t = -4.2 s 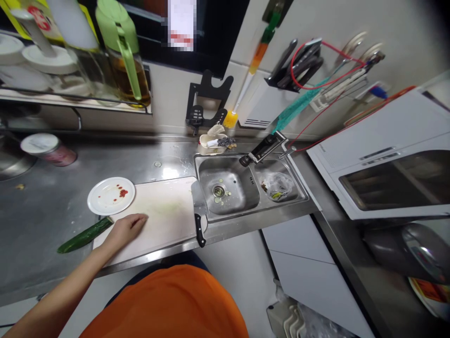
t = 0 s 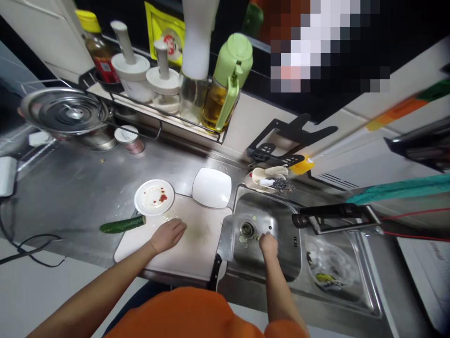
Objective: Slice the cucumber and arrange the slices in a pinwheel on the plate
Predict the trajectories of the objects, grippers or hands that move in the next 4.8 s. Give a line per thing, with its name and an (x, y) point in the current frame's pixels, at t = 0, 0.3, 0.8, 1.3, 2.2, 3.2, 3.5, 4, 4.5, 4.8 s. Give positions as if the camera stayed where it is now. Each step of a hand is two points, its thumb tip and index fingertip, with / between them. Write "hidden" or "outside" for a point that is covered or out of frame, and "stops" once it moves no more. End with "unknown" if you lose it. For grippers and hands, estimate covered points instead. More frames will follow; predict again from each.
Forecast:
green cucumber: (122, 224) (122, 224) (124, 226) (176, 236) stops
black-handled kitchen knife: (221, 250) (221, 250) (221, 247) (228, 245) (201, 239) (201, 238) (201, 238) (200, 245) stops
left hand: (184, 229)/(186, 228) (171, 232)/(176, 226) (137, 229)/(138, 217) (190, 239)/(189, 230) (188, 243)/(189, 233) (189, 240)/(190, 233) stops

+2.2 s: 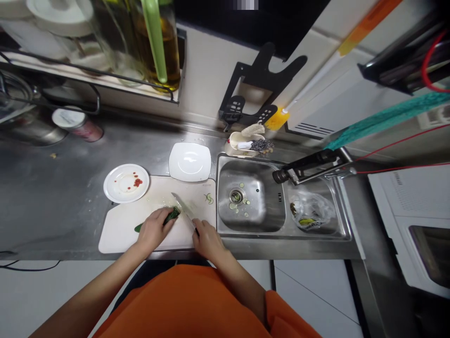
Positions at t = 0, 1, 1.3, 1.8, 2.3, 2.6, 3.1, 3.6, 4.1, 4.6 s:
right hand: (196, 232)/(192, 223) (198, 227)/(192, 222) (200, 230)/(193, 224) (204, 237)/(195, 229) (204, 237)/(196, 232) (203, 235)/(196, 233) (198, 229)/(192, 227) (192, 223)/(187, 221) (202, 229)/(195, 226) (204, 240)/(197, 236)

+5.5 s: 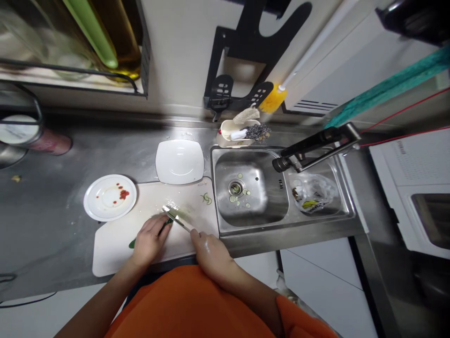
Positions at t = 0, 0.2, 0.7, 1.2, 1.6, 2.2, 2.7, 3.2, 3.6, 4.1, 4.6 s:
black-handled kitchen knife: (184, 225) (181, 221) (174, 213) (184, 218) (185, 227) (183, 223) (176, 216) (183, 215) (184, 224) (184, 226) (179, 220)
right hand: (202, 241)/(195, 239) (198, 238)/(191, 236) (188, 228)/(183, 225) (201, 234)/(194, 231) (203, 242)/(196, 241) (201, 241)/(194, 239) (189, 230)/(185, 228) (197, 231)/(191, 227) (201, 241)/(195, 239) (202, 242)/(195, 241) (194, 235)/(189, 234)

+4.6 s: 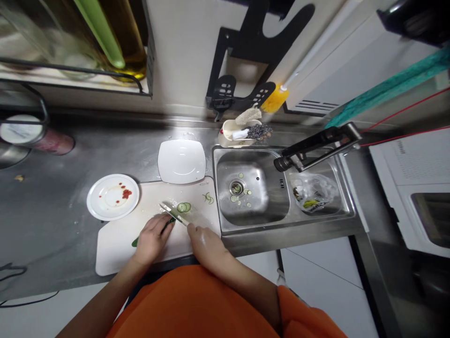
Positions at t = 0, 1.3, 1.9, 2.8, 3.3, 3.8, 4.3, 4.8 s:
black-handled kitchen knife: (181, 219) (186, 223) (184, 224) (173, 212) (185, 215) (185, 224) (184, 224) (177, 217)
right hand: (197, 234)/(192, 233) (203, 240)/(196, 238) (202, 240)/(195, 238) (186, 225)/(182, 224) (200, 231)/(193, 228) (202, 240)/(196, 239) (201, 239)/(195, 239) (191, 231)/(187, 230)

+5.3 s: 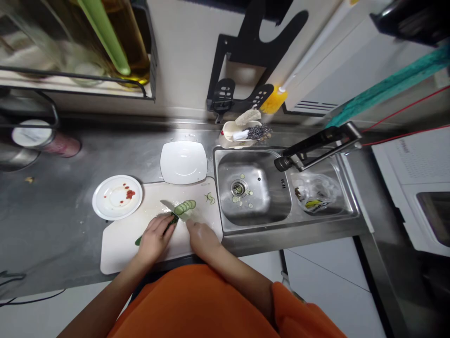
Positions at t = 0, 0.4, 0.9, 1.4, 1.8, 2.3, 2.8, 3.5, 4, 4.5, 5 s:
green cucumber: (156, 230) (156, 231) (156, 231) (156, 231) (156, 231) (156, 231) (156, 232) (156, 231) (156, 230) (136, 241) (102, 247)
black-handled kitchen knife: (180, 213) (185, 221) (185, 223) (182, 221) (176, 213) (180, 214) (186, 224) (184, 222) (176, 213) (175, 214) (176, 224)
left hand: (173, 225)/(175, 216) (173, 224)/(175, 217) (173, 224)/(174, 218) (173, 224)/(174, 218) (173, 224)/(174, 217) (173, 226)/(175, 216) (173, 225)/(173, 218) (173, 225)/(174, 218) (173, 225)/(174, 217) (156, 233)/(156, 224) (120, 234)/(118, 223)
right hand: (194, 228)/(190, 227) (202, 236)/(195, 234) (203, 239)/(197, 238) (197, 235)/(193, 234) (190, 227)/(186, 226) (195, 228)/(190, 226) (203, 239)/(197, 238) (200, 237)/(194, 236) (189, 226)/(185, 225) (189, 228)/(185, 226) (192, 232)/(187, 228)

